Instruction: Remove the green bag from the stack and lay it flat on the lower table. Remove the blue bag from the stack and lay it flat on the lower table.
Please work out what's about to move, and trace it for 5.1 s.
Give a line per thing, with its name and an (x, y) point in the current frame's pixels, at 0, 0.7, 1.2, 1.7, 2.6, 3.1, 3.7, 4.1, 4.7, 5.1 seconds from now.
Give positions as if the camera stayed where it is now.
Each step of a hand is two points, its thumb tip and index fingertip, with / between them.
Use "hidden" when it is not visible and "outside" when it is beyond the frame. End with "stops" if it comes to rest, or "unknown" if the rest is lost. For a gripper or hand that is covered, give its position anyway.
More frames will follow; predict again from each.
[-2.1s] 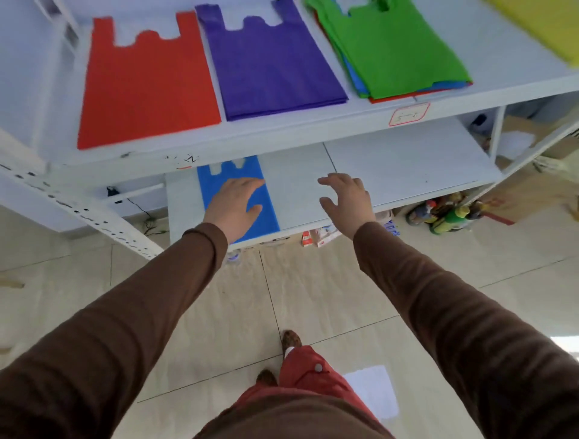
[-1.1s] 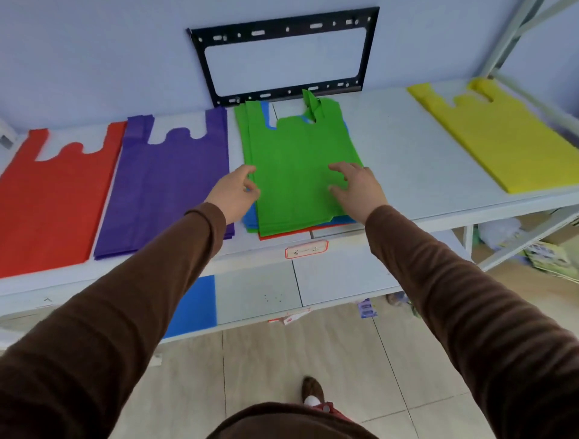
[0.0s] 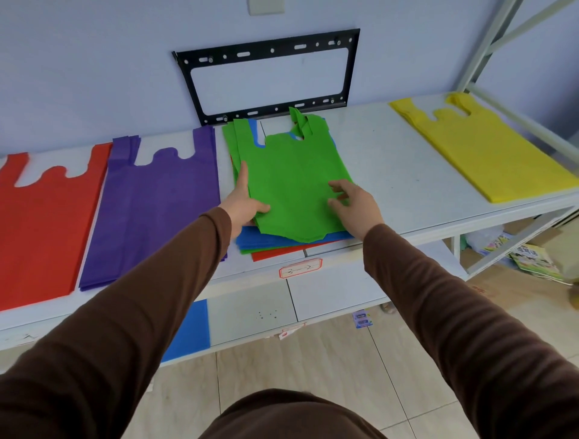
green bag: (294, 183) (293, 173) (294, 187) (297, 188) outside (236, 433) (250, 288) (253, 299) (263, 303) (263, 303)
left hand: (270, 208)/(248, 168) (244, 196)/(225, 178) (251, 188)/(219, 157) (253, 191)/(250, 164) (169, 424)/(160, 364) (211, 385)/(206, 340) (220, 274)/(219, 254) (230, 294)/(223, 275) (228, 292)/(221, 274) (237, 318)/(236, 294)
right hand: (331, 202)/(331, 188) (345, 174)/(336, 180) (343, 206)/(342, 178) (335, 201)/(332, 179) outside/(291, 417) (302, 404)/(300, 362) (288, 280)/(288, 258) (290, 302)/(289, 284) (297, 301)/(295, 288) (310, 320)/(306, 304)

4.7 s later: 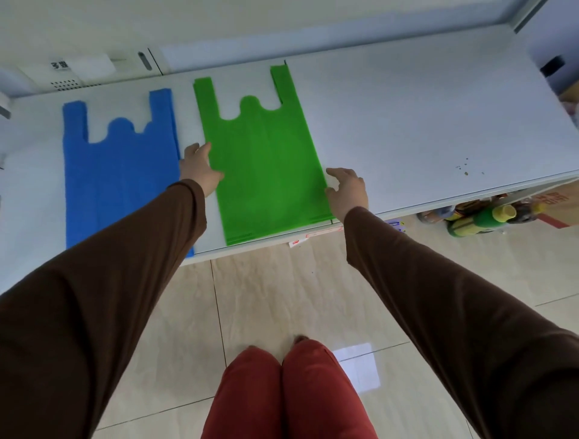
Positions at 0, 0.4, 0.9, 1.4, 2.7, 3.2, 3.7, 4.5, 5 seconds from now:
left hand: (219, 174)/(205, 145) (236, 200)/(232, 150) unknown
right hand: (334, 192)/(329, 172) (397, 213)/(386, 182) unknown

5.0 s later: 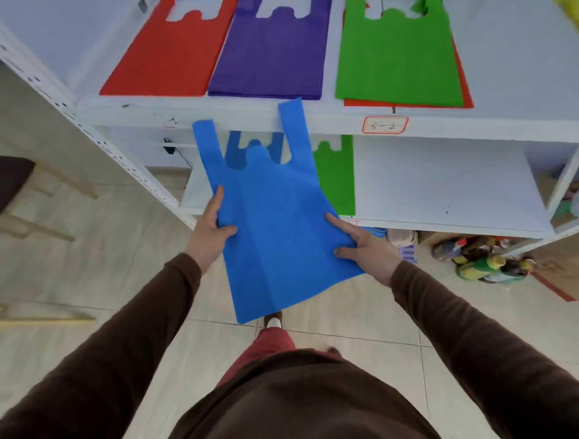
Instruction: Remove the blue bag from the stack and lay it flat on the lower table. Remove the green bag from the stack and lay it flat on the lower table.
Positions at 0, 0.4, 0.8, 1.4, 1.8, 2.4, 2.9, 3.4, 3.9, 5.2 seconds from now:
blue bag: (276, 231) (235, 222) (220, 175) (241, 174) (240, 178) (261, 186) stops
left hand: (235, 229)/(222, 190) (207, 217)/(202, 188) (202, 169)/(205, 146) (228, 171)/(227, 154) (229, 174)/(227, 157) (225, 173)/(224, 160) (241, 179)/(252, 165) (324, 125)/(330, 102) (362, 69)/(361, 51) (354, 66)/(338, 48)
right hand: (334, 254)/(324, 219) (282, 235)/(279, 206) (256, 187)/(259, 165) (268, 197)/(273, 182) (267, 200)/(271, 185) (268, 197)/(273, 191) (286, 199)/(290, 189) (411, 145)/(411, 128) (456, 85)/(462, 73) (418, 88)/(449, 49)

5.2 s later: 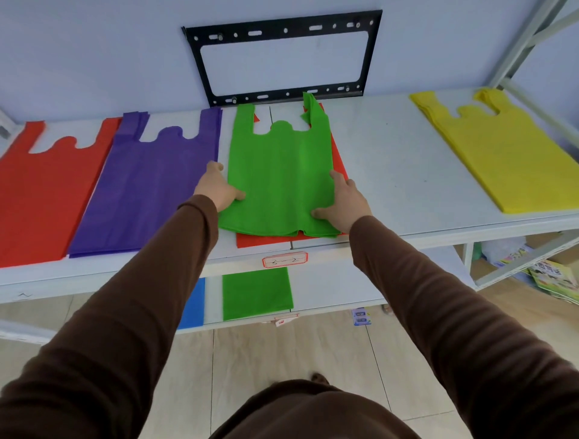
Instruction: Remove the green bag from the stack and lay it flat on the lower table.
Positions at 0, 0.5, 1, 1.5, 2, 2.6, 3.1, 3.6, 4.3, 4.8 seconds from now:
green bag: (280, 181) (283, 159) (290, 181) (297, 167) (199, 277) (224, 418) (250, 284) (254, 278) (254, 275) (255, 295)
left hand: (245, 197)/(226, 176) (239, 174)/(249, 171) (251, 170)/(243, 155) (253, 147)/(246, 110) (142, 252)/(120, 185) (178, 395)/(177, 345) (215, 279)/(214, 252) (230, 267)/(228, 252) (226, 273)/(225, 256) (234, 302)/(239, 281)
right hand: (313, 213)/(334, 172) (343, 174)/(348, 185) (349, 200)/(334, 182) (343, 184)/(342, 148) (271, 335)/(274, 272) outside/(270, 404) (285, 317)/(285, 285) (281, 297)/(284, 275) (287, 292)/(288, 276) (297, 324)/(294, 310)

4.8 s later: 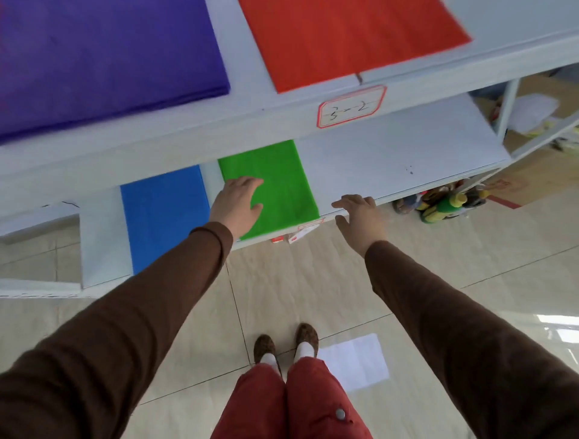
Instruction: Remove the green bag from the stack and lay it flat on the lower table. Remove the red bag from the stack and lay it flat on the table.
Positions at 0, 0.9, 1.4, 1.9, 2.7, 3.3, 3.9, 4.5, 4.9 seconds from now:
red bag: (348, 36) (348, 36) outside outside outside outside outside outside outside
left hand: (262, 204)/(261, 179) outside outside outside unknown
right hand: (344, 217)/(336, 204) outside (408, 8)/outside outside outside outside outside outside outside

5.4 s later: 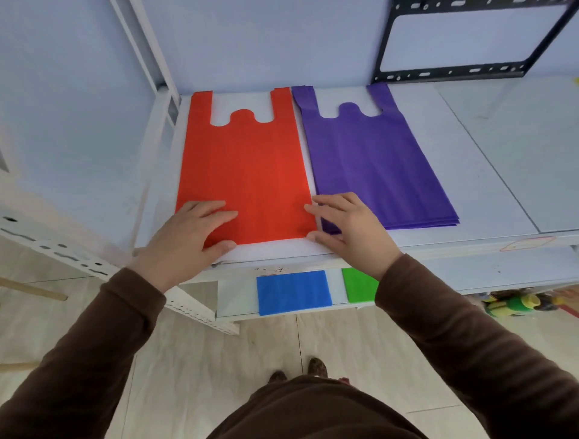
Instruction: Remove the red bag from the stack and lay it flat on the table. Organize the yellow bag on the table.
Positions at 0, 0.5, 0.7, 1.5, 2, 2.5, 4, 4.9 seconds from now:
left hand: (239, 238)/(241, 207) (356, 228)/(350, 196) (356, 227)/(349, 199) (353, 227)/(348, 202) (487, 204)/(482, 179) outside outside outside
right hand: (318, 232)/(316, 205) (435, 227)/(426, 198) (435, 222)/(425, 199) (436, 220)/(429, 200) (550, 219)/(545, 195) outside outside outside

